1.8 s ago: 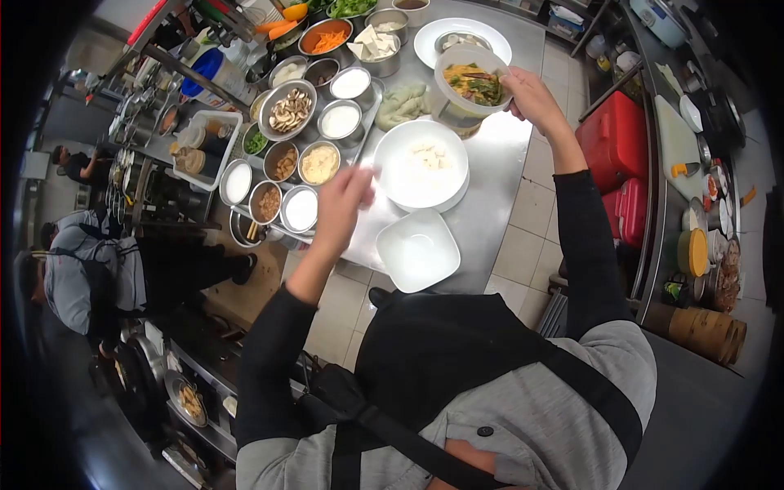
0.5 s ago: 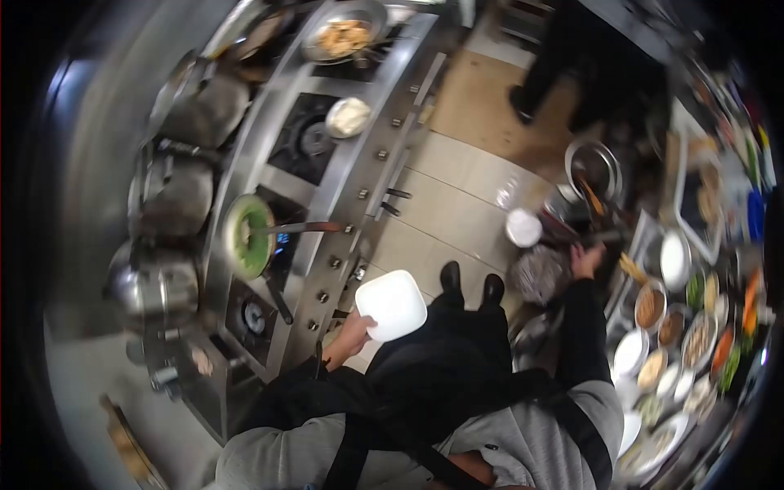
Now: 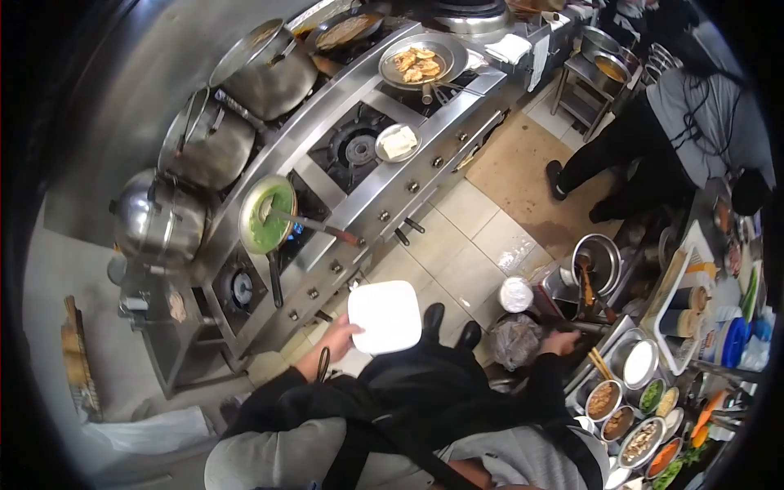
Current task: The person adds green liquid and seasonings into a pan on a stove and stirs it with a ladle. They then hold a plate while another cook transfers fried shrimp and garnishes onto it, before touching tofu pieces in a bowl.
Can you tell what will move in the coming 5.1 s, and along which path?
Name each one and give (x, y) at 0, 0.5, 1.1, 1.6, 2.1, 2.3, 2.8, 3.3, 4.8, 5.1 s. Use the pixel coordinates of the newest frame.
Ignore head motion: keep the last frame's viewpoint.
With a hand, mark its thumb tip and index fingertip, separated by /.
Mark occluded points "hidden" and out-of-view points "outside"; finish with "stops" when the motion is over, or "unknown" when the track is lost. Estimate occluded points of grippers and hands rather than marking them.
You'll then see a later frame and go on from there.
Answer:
white square dish: (385, 316) (333, 206) (327, 135) (360, 101) (371, 75) (377, 81) (367, 98) (360, 97) (364, 95) (356, 95)
metal tongs: (578, 327) (500, 221) (473, 59) (446, 48) (417, 47) (411, 55) (441, 44) (402, 20) (444, 57) (431, 38)
fried shrimp: hidden hidden hidden (413, 39) (368, 62) (369, 74) (365, 104) (357, 104) hidden hidden
fried shrimp: hidden hidden hidden (400, 52) (400, 52) (400, 52) (401, 51) (367, 41) (370, 113) hidden
fried shrimp: hidden hidden hidden (423, 64) (423, 64) (423, 64) (423, 64) (423, 64) (415, 59) (403, 41)
left hand: (362, 332)/(367, 312) (322, 234)/(325, 212) (317, 158)/(317, 155) (353, 122)/(351, 121) (367, 96)/(367, 97) (368, 104)/(373, 103) (359, 122)/(362, 121) (357, 121)/(355, 119) stops
right hand: (578, 330)/(567, 330) (499, 249)/(498, 242) (479, 59)/(487, 70) (458, 53)/(465, 58) (444, 43)/(448, 38) (434, 50)/(441, 47) (443, 41)/(456, 46) (425, 13)/(430, 12) (450, 59)/(458, 69) (454, 44)/(461, 52)

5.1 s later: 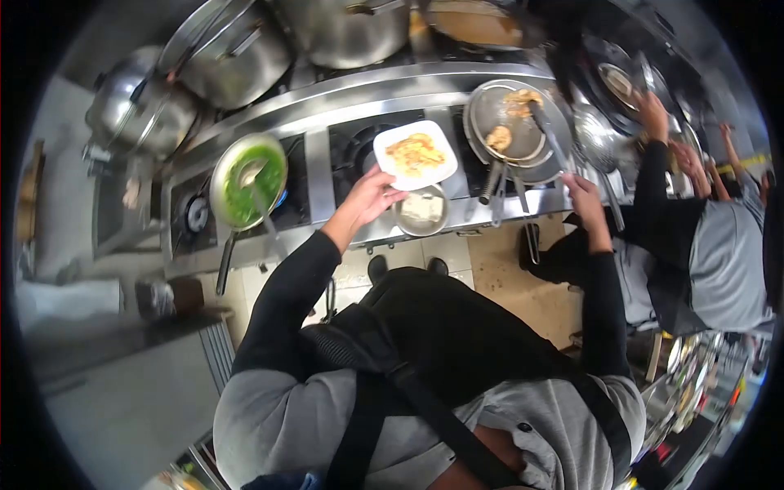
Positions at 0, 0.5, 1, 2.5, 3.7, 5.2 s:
white square dish: (415, 154) (423, 152) (423, 159) (398, 170) (421, 167) (401, 179)
metal tongs: (552, 141) (491, 182) (508, 173) (548, 174) (511, 163) (537, 150)
fried shrimp: (522, 102) (433, 143) hidden hidden hidden hidden
fried shrimp: (499, 138) (499, 138) (499, 138) (511, 136) (437, 130) (412, 143)
left hand: (393, 179)/(396, 162) (399, 177)/(405, 159) (399, 182)/(405, 164) (377, 196)/(379, 176) (400, 194)/(402, 174) (386, 216)/(383, 191)
right hand: (566, 176)/(562, 184) (527, 212)/(528, 199) (543, 203)/(548, 182) (559, 202)/(569, 191) (549, 192)/(555, 173) (441, 135)/(438, 135)

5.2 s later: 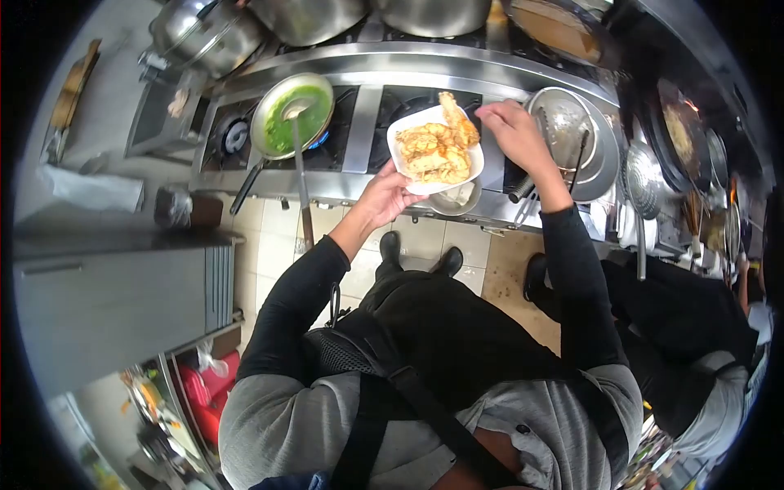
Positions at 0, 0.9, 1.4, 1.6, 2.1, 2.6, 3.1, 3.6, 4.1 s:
white square dish: (435, 149) (209, 322) (205, 399) (220, 418) (271, 451) (259, 450) (251, 471) stops
left hand: (409, 180)/(415, 156) (222, 347)/(212, 327) (221, 407)/(218, 406) (235, 422)/(236, 425) (275, 446)/(283, 452) (255, 444)/(270, 450) (245, 463)/(262, 467) stops
right hand: (486, 117)/(483, 117) (253, 260)/(256, 260) (185, 313)/(184, 310) (180, 333)/(181, 332) (235, 443)/(245, 438) (256, 488)/(260, 488) outside stops

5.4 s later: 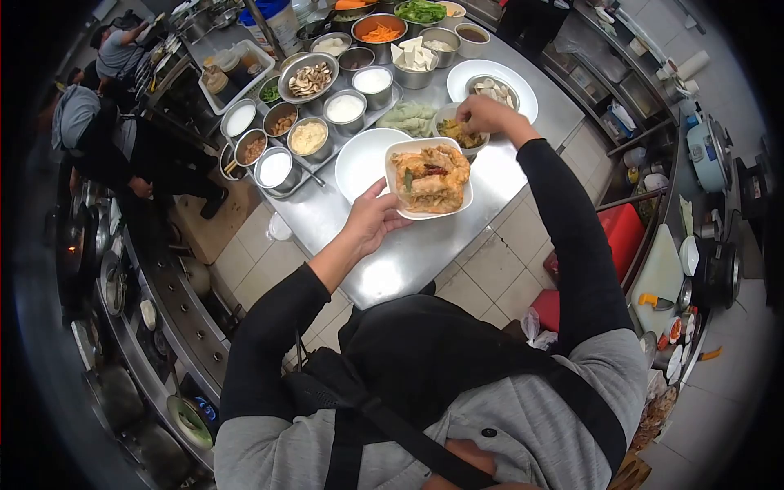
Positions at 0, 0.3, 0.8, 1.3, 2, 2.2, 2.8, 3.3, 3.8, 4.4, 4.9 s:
white square dish: (429, 179) (451, 178) (459, 180) (476, 185) (517, 191) (520, 188) (513, 182) (501, 189) (472, 211) (495, 202) (498, 199)
left hand: (400, 202)/(397, 178) (422, 199)/(420, 175) (430, 193)/(427, 172) (447, 205)/(447, 178) (492, 208)/(492, 189) (496, 202)/(495, 188) (491, 193)/(492, 179) (476, 207)/(474, 183) (444, 234)/(443, 206) (470, 216)/(465, 189) (472, 213)/(473, 191)
right hand: (468, 131)/(461, 122) (471, 142)/(467, 134) (451, 153)/(447, 148) (498, 150)/(493, 147) (547, 167)/(538, 166) (554, 163)/(542, 165) (543, 150)/(522, 151) (541, 130)/(530, 125) (460, 132)/(458, 125) (494, 174)/(491, 171) (510, 187)/(503, 186)

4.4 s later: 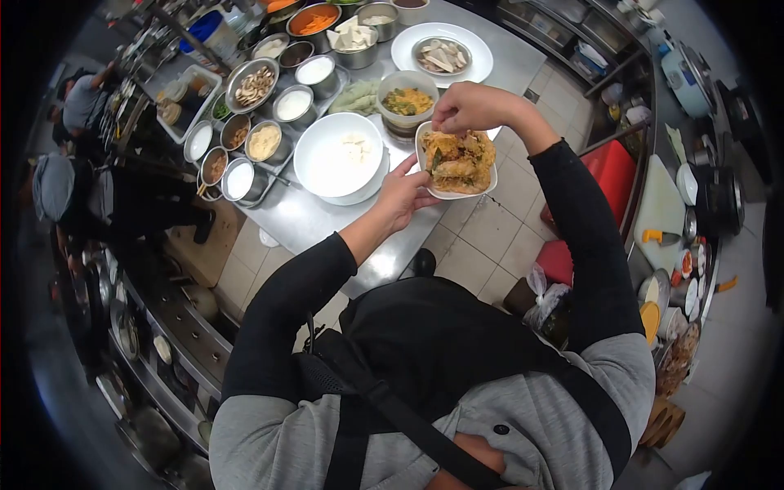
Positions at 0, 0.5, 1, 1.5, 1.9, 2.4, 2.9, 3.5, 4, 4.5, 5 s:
white square dish: (457, 160) (460, 158) (456, 149) (436, 164) (424, 169) (434, 159) (459, 165) (533, 92) (516, 50) stops
left hand: (431, 180)/(424, 155) (433, 177)/(433, 154) (431, 173)/(432, 157) (412, 196)/(412, 172) (401, 202)/(399, 174) (409, 193)/(410, 166) (429, 195)/(431, 169) (441, 200)/(442, 178) (312, 326)/(310, 316) (314, 342)/(308, 333) (316, 367)/(306, 349)
right hand: (444, 131)/(441, 130) (461, 140)/(455, 141) (465, 128)/(461, 134) (419, 87)/(416, 84) (410, 89)/(412, 87) (470, 129)/(462, 127) (516, 157)/(510, 162) (550, 112)/(540, 116) (524, 62)/(516, 62) (553, 205)/(545, 200) (335, 305)/(336, 306)

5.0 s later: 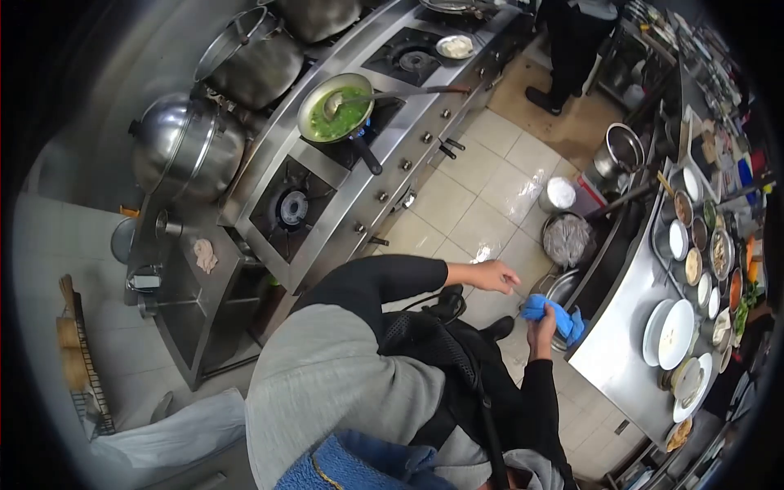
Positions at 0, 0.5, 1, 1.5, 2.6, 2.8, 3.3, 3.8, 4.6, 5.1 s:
frying pan of green sauce: (336, 108) (336, 108) (334, 108) (332, 109) (626, 196) (685, 250) (719, 275) (711, 230) (476, 103) (336, 127)
long metal ladle: (394, 94) (394, 94) (394, 94) (386, 128) (673, 324) (713, 352) (745, 349) (742, 314) (560, 124) (402, 94)
blue cloth: (551, 316) (538, 296) (551, 317) (551, 317) (551, 317) (551, 317) (551, 317) (551, 317) (551, 317) hidden
left hand: (508, 293)/(519, 276) (512, 263)/(512, 253) (361, 146)/(374, 148) (345, 164)/(340, 170) (533, 271)/(530, 259) (606, 299)/(605, 287) (678, 270)/(679, 261) (667, 248)/(667, 239) (447, 214)/(440, 207) (356, 211)/(349, 209)
right hand: (548, 304)/(541, 299) (550, 299)/(547, 297) (466, 139)/(475, 110) (398, 146)/(397, 120) (667, 378)/(671, 377) (700, 408)/(703, 406) (729, 400)/(730, 401) (728, 371)/(739, 363) (589, 290)/(597, 265) (524, 270)/(524, 263)

